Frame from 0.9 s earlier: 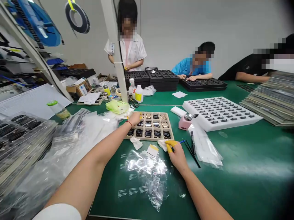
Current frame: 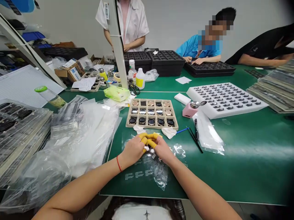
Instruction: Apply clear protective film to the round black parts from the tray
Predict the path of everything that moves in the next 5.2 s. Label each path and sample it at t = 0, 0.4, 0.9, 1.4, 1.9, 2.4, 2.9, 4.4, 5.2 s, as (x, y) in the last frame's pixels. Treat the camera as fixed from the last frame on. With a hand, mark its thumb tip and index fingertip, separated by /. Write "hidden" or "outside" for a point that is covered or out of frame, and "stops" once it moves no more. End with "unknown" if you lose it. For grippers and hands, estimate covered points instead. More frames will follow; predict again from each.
round black watch part: (148, 142) (137, 149) (134, 147) (143, 143) (143, 142) (142, 143) (142, 144) (120, 128) (121, 133)
small white cleaning wipe: (167, 131) (167, 131) (167, 131) (167, 131) (168, 126) (195, 105) (140, 149) (159, 133) (152, 129)
clear printed film sheet: (140, 162) (140, 162) (140, 162) (140, 162) (140, 162) (140, 162) (140, 162) (140, 162) (137, 152)
left hand: (146, 148)/(147, 144) (141, 157)/(143, 139) (136, 153)/(138, 140) (147, 148)/(145, 136) (148, 147)/(145, 136) (146, 148)/(144, 136) (145, 152)/(146, 139) (128, 133)/(123, 125) (125, 138)/(122, 128)
right hand: (147, 141)/(145, 137) (139, 146)/(139, 146) (135, 147)/(136, 146) (168, 141)/(166, 136) (171, 128)/(169, 127) (197, 103)/(197, 103) (142, 147)/(140, 147) (156, 134)/(154, 131) (149, 134)/(150, 123)

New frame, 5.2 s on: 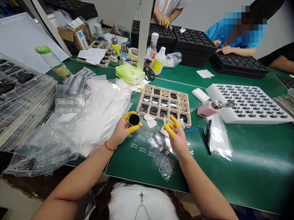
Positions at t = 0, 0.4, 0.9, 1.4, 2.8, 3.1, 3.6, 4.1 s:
round black watch part: (134, 120) (134, 122) (138, 127) (137, 125) (149, 137) (149, 137) (149, 137) (147, 133)
clear printed film sheet: (148, 142) (149, 144) (147, 147) (145, 147) (148, 160) stops
left hand: (139, 126)/(135, 114) (139, 128)/(136, 115) (142, 131)/(139, 121) (142, 132)/(138, 120) (153, 145)/(153, 133) (153, 145)/(154, 133) (153, 145)/(154, 135) (153, 140)/(150, 128)
right hand: (165, 127)/(167, 114) (169, 127)/(169, 117) (160, 136)/(162, 122) (164, 133)/(162, 122) (153, 133)/(152, 134) (153, 132)/(152, 134) (153, 133)/(152, 135) (170, 133)/(170, 128)

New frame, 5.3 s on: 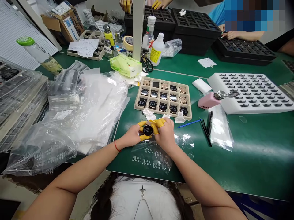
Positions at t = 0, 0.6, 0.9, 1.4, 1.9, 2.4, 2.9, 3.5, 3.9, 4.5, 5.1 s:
round black watch part: (148, 130) (147, 129) (147, 130) (148, 129) (147, 131) (147, 131) (147, 130) (148, 133) (142, 128) (144, 132) (147, 134)
white and yellow scraper card: (153, 125) (148, 136) (152, 135) (149, 133) (147, 129) (151, 124) (161, 130) stops
left hand: (152, 137)/(152, 124) (151, 138)/(151, 126) (152, 139)/(151, 126) (151, 139)/(152, 127) (151, 138)/(152, 127) (151, 138)/(151, 126) (151, 138)/(149, 125) (151, 141)/(151, 126) (147, 135)/(145, 122) (149, 139)/(148, 126) (148, 140)/(150, 129)
right hand: (154, 126)/(152, 125) (159, 137)/(148, 135) (158, 135)/(153, 133) (154, 136)/(148, 134) (153, 132)/(148, 130) (157, 124)/(154, 122) (164, 129)/(163, 126) (160, 138)/(159, 139) (179, 131)/(178, 129) (156, 128)/(154, 126) (158, 126)/(156, 128)

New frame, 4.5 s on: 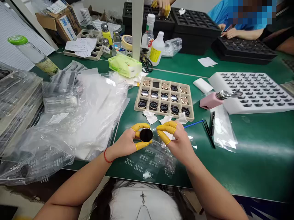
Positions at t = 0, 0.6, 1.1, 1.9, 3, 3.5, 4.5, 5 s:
small white cleaning wipe: (165, 120) (165, 120) (165, 120) (186, 121) (145, 131) (150, 133) (144, 138) (145, 131)
right hand: (159, 131)/(156, 129) (160, 128)/(158, 131) (168, 127)/(161, 125) (192, 114)/(186, 115) (153, 134)/(144, 131) (154, 136)/(147, 132) (151, 139)/(144, 138) (153, 134)/(144, 134)

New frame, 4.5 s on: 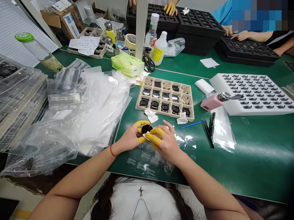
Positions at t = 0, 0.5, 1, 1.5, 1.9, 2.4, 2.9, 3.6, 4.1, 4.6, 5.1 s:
round black watch part: (147, 130) (148, 135) (145, 128) (144, 125) (143, 125) (147, 130) stops
small white cleaning wipe: (146, 136) (146, 129) (150, 129) (162, 120) (161, 118) stops
left hand: (150, 138)/(150, 125) (153, 142)/(153, 129) (150, 135)/(148, 122) (148, 132)/(145, 120) (148, 132)/(144, 119) (152, 138)/(151, 124) (152, 140)/(152, 125) (152, 141)/(152, 125) (153, 141)/(152, 126) (152, 140)/(152, 125) (150, 141)/(150, 125)
right hand: (152, 137)/(145, 136) (154, 132)/(145, 131) (156, 132)/(147, 130) (162, 125)/(158, 118) (159, 127)/(158, 127) (153, 128)/(153, 128) (154, 130)/(152, 129) (153, 129)/(153, 130) (154, 130)/(153, 130) (158, 128)/(157, 126) (164, 138)/(166, 135)

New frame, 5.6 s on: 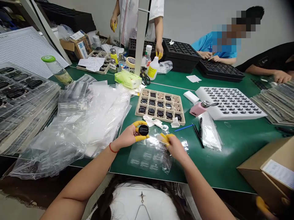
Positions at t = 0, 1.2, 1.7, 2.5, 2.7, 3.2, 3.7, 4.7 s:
round black watch part: (143, 130) (147, 134) (146, 134) (151, 136) (156, 122) (154, 93) stops
round black watch part: (161, 96) (161, 96) (161, 96) (161, 96) (161, 96) (162, 95) (162, 95) (148, 135)
white and yellow scraper card: (163, 140) (149, 136) (148, 130) (164, 133) (166, 134) (170, 136) (170, 136) hidden
left hand: (148, 138)/(147, 125) (151, 141)/(152, 130) (150, 140)/(151, 129) (153, 143)/(155, 129) (149, 134)/(148, 122) (136, 119)/(136, 118) (141, 122)/(142, 118) (151, 144)/(152, 130)
right hand: (165, 139)/(165, 139) (154, 138)/(149, 135) (154, 134)/(150, 132) (162, 135)/(159, 129) (158, 120)/(157, 113) (156, 90)/(157, 90) (164, 85)/(165, 93) (159, 134)/(156, 133)

